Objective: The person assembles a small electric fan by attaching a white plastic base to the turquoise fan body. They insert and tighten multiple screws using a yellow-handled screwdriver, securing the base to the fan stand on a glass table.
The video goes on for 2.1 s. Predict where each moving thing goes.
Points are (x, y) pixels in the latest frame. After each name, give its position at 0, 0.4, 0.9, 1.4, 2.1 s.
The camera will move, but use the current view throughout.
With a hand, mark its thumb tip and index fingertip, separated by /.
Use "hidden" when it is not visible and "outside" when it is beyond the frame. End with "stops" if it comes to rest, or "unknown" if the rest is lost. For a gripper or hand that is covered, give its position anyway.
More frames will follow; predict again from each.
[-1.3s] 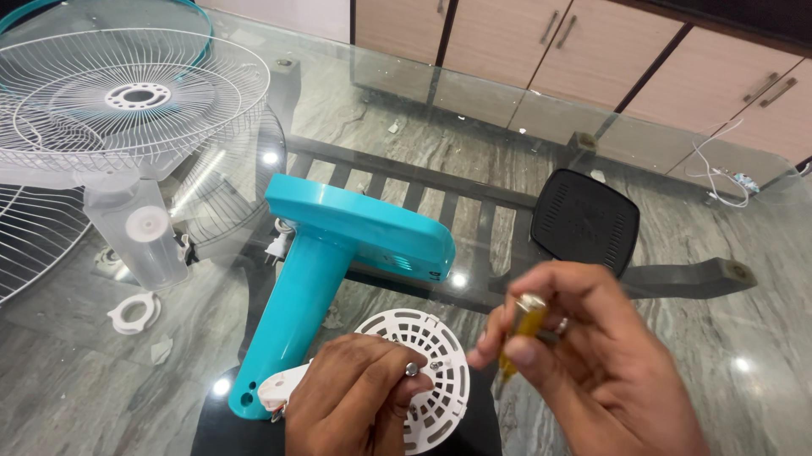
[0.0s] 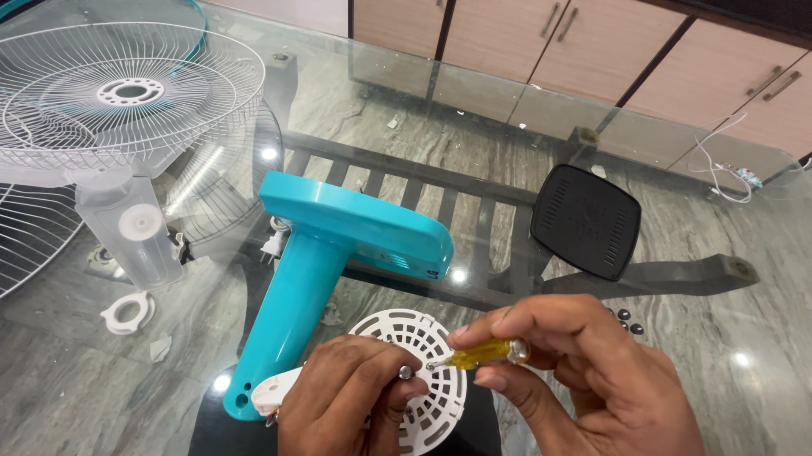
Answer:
yellow-handled screwdriver: (480, 356) (478, 360) (472, 364) (485, 330) (484, 338)
right hand: (494, 370)/(498, 328) (489, 377)/(493, 333) (453, 384)/(455, 329) (474, 338)/(473, 298) (467, 353)/(473, 306)

